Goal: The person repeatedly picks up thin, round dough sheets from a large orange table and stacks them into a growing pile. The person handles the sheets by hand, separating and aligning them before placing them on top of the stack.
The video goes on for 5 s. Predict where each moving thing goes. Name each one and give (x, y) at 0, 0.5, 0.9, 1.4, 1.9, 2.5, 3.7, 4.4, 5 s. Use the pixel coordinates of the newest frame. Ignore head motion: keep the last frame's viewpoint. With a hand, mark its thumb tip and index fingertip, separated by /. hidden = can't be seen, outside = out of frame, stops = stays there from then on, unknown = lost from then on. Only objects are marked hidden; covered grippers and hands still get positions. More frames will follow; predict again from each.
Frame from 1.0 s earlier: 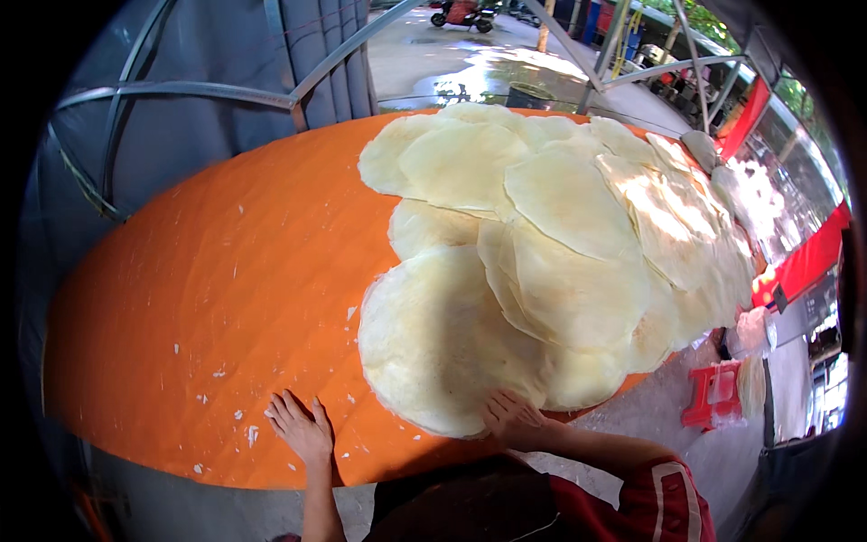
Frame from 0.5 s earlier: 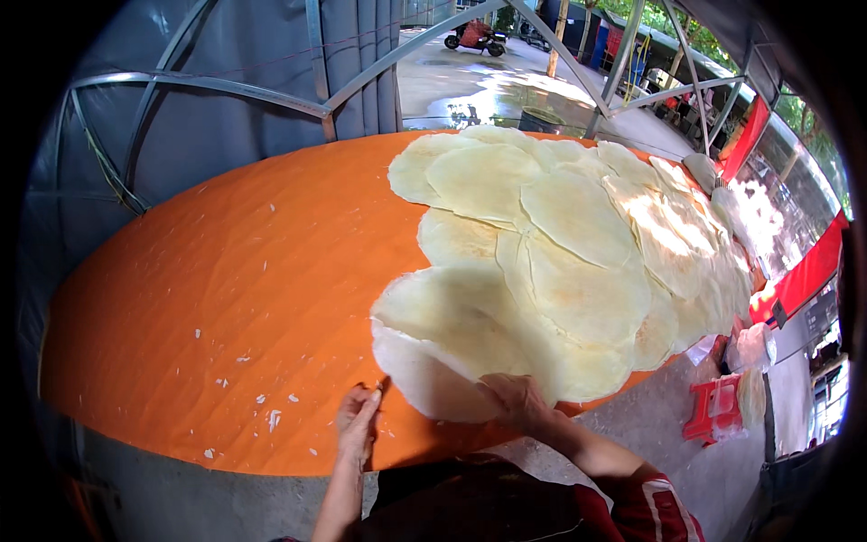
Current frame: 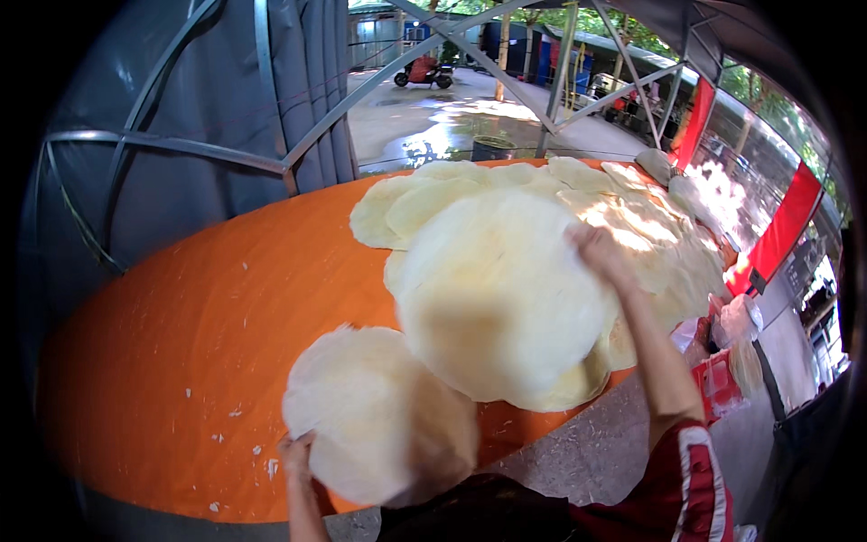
thin round dough sheet: (501, 291) (505, 237) (505, 237) hidden hidden hidden hidden hidden hidden
thin round dough sheet: (379, 413) (356, 420) (465, 305) (484, 267) stops
thin round dough sheet: (379, 213) (379, 213) (379, 213) (379, 213) (380, 216) (338, 267) (358, 416) (434, 174) (504, 199)
thin round dough sheet: hidden hidden hidden hidden (461, 166) (461, 166) (418, 102) hidden hidden
thin round dough sheet: hidden hidden hidden hidden (589, 268) (589, 268) (589, 268) (600, 283) (577, 293)
thin round dough sheet: (569, 386) (569, 386) (569, 386) (569, 386) (569, 386) (569, 386) (569, 386) (569, 386) (525, 388)
left hand: (316, 433)/(313, 428) (296, 427)/(296, 408) (468, 237)/(467, 219) (510, 263)/(506, 264) (378, 248)/(379, 252) (309, 288)/(302, 283) (339, 491)/(312, 480) (463, 118)/(464, 118) (462, 366)/(450, 365)
right hand: (566, 235)/(573, 253) (486, 295)/(490, 287) (564, 361)/(566, 357) (638, 384)/(637, 384) (664, 436)/(666, 441) (662, 377)/(662, 372) (480, 91)/(481, 89) (636, 299)/(635, 297) (591, 395)/(586, 378)

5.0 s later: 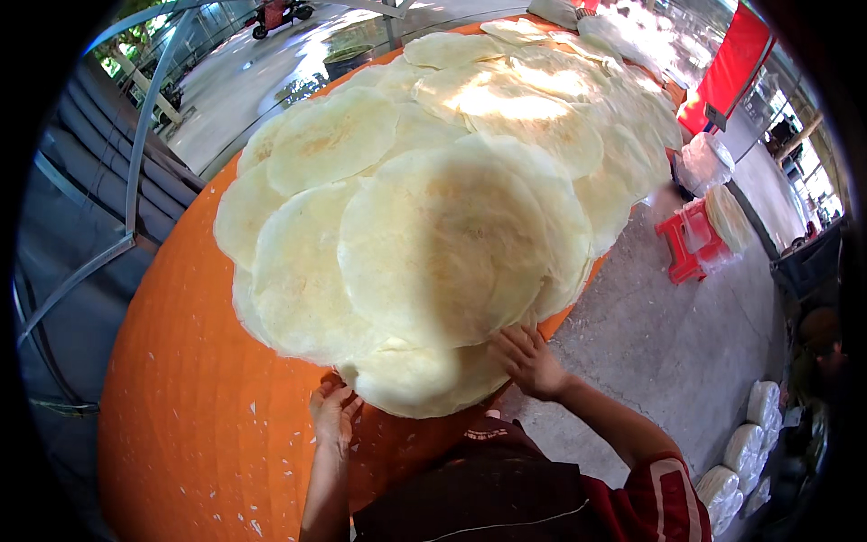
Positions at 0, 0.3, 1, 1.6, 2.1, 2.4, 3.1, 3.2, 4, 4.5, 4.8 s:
thin round dough sheet: (427, 377) (431, 380) (449, 230) (462, 251) (467, 240) (561, 87) (457, 242) (448, 242) (559, 167) (504, 121) (478, 146)
thin round dough sheet: hidden hidden hidden hidden (395, 281) (388, 267) (362, 240) stops
thin round dough sheet: hidden hidden hidden hidden hidden hidden (428, 215) (419, 216) (408, 190) (354, 168) (354, 168)
left hand: (342, 382)/(335, 378) (314, 390)/(322, 387) (362, 365)/(367, 322) (418, 309)/(411, 280) (379, 302)/(379, 295) (312, 292)/(286, 288) (428, 228)/(434, 217) (428, 231)/(435, 220) (345, 187)/(349, 181) (273, 275)/(261, 264) (231, 394)/(226, 392)
right hand: (513, 369)/(498, 350) (518, 413)/(505, 406) (485, 363)/(474, 346) (428, 340)/(436, 277) (529, 206)/(539, 205) (567, 81)/(572, 72) (431, 244)/(444, 226) (429, 254)/(440, 228) (635, 127)/(633, 126) (446, 35)/(445, 19) (580, 152)/(584, 154)

